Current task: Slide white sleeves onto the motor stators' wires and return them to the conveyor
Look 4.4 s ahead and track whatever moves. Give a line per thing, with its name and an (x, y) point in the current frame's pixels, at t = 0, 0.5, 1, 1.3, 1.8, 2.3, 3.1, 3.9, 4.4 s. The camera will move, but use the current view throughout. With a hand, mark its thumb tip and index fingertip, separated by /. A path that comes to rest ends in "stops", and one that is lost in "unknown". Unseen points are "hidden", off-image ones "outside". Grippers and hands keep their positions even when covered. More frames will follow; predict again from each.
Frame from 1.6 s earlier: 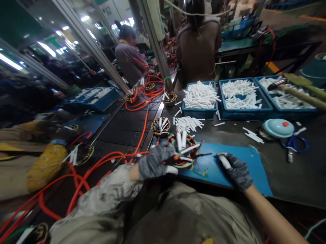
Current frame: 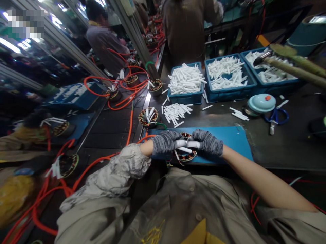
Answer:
wound motor stator with orange cable: (185, 149) (186, 148) (186, 149) (184, 148) (187, 148) (186, 148) (184, 143) (177, 136) (176, 136)
thin white sleeve: hidden hidden hidden hidden hidden hidden hidden (228, 118) (201, 135)
left hand: (186, 142)/(182, 143) (193, 146)/(195, 129) (186, 148)/(192, 140) (183, 144)/(189, 137) (190, 147)/(192, 139) (185, 155)/(192, 133) (185, 159)/(189, 144) (179, 152)/(184, 146) (179, 152)/(184, 145)
right hand: (186, 145)/(189, 146) (206, 150)/(201, 144) (194, 147)/(186, 143) (186, 147)/(185, 149) (193, 145)/(191, 141) (200, 154)/(199, 152) (198, 148)/(207, 157) (225, 118)/(226, 117) (202, 136)/(200, 135)

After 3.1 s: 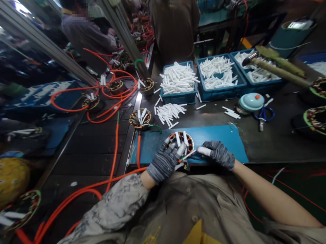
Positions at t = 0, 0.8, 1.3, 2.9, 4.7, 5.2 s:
wound motor stator with orange cable: (181, 145) (174, 138) (172, 138) (143, 147) (50, 168) (50, 168)
thin white sleeve: hidden (222, 117) (198, 135) hidden hidden hidden
left hand: (181, 161)/(185, 145) (175, 154)/(180, 147) (176, 154)/(181, 146) (148, 155)/(140, 138) unknown
right hand: (196, 149)/(204, 157) (219, 117)/(220, 116) (199, 137)/(196, 135) (205, 134)/(202, 138) (199, 147)/(195, 145) (199, 147)/(195, 145)

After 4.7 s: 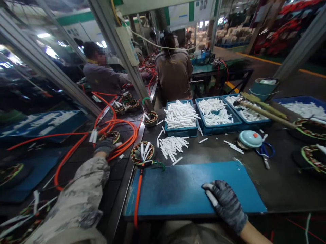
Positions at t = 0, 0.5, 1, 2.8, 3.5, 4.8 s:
wound motor stator with orange cable: hidden hidden (175, 202) (200, 208) (193, 199) (200, 210)
right hand: (210, 189)/(204, 186) (209, 189)/(204, 185) (195, 203)/(192, 189) (193, 193)/(192, 193) (216, 200)/(209, 192) (208, 217)/(204, 215)

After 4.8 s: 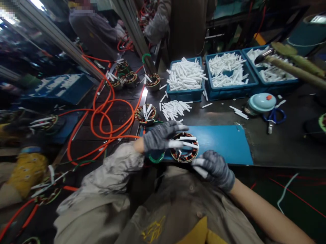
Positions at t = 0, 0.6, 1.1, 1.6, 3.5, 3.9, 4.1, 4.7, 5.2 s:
wound motor stator with orange cable: (184, 148) (173, 136) (178, 135) (179, 135) hidden (90, 136) (84, 140) stops
thin white sleeve: hidden hidden (241, 114) (235, 109) hidden hidden hidden hidden hidden
left hand: (183, 146)/(189, 133) (165, 146)/(170, 132) (180, 149)/(183, 139) (182, 149)/(183, 139) unknown
right hand: (196, 162)/(192, 160) (176, 143)/(183, 144) (206, 133)/(204, 133) (239, 113)/(237, 118) (208, 143)/(207, 142) (207, 145)/(205, 142) (207, 145)/(205, 143) (202, 150)/(198, 147) (201, 152)/(195, 150)

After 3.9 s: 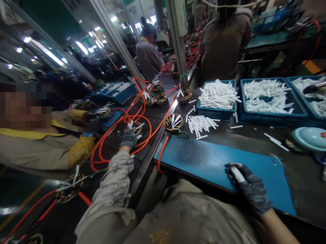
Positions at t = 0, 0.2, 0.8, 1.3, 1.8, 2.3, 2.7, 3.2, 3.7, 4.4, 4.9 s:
wound motor stator with orange cable: (161, 99) (161, 99) (161, 99) (161, 99) (161, 99) (161, 99) (154, 105) (151, 120) (188, 157) (191, 155) (193, 163)
left hand: (142, 136)/(135, 128) (133, 137)/(127, 128) (148, 148)/(146, 142) (148, 148)/(146, 141) (150, 135)/(148, 130) (155, 125)/(154, 117) (163, 110)/(159, 104) (157, 116)/(156, 115) (190, 177)/(190, 163) (175, 127)/(180, 125) (170, 170)/(166, 164)
right hand: (231, 169)/(228, 165) (231, 169)/(228, 166) (225, 172)/(219, 167) (223, 174)/(216, 170) (222, 172)/(216, 168) (223, 174)/(218, 168) (223, 176)/(219, 169) (224, 176)/(219, 169) (225, 175)/(220, 169) (186, 167)/(186, 157) (202, 166)/(198, 159)

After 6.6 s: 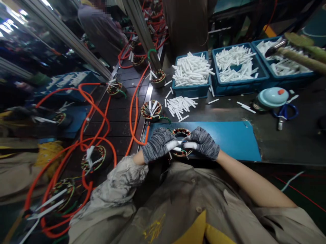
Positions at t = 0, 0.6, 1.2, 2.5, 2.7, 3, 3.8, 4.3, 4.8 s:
wound motor stator with orange cable: (181, 143) (184, 144) (186, 142) (188, 136) (187, 139) (180, 135) stops
thin white sleeve: hidden hidden hidden (248, 107) (248, 107) (248, 107) (219, 124) (191, 140) (185, 139)
left hand: (177, 141)/(177, 143) (190, 149)/(191, 126) (184, 144)/(190, 137) (185, 154)/(189, 136) (189, 154)/(193, 139) (186, 146)/(186, 130) (183, 148)/(184, 135) (180, 146)/(185, 140) (179, 144)/(183, 137)
right hand: (181, 145)/(180, 144) (202, 141)/(199, 135) (192, 145)/(184, 141) (188, 150)/(191, 165) (197, 145)/(202, 158) (213, 127)/(212, 127) (220, 125)/(218, 124) (202, 142)/(197, 140) (190, 136)/(195, 144)

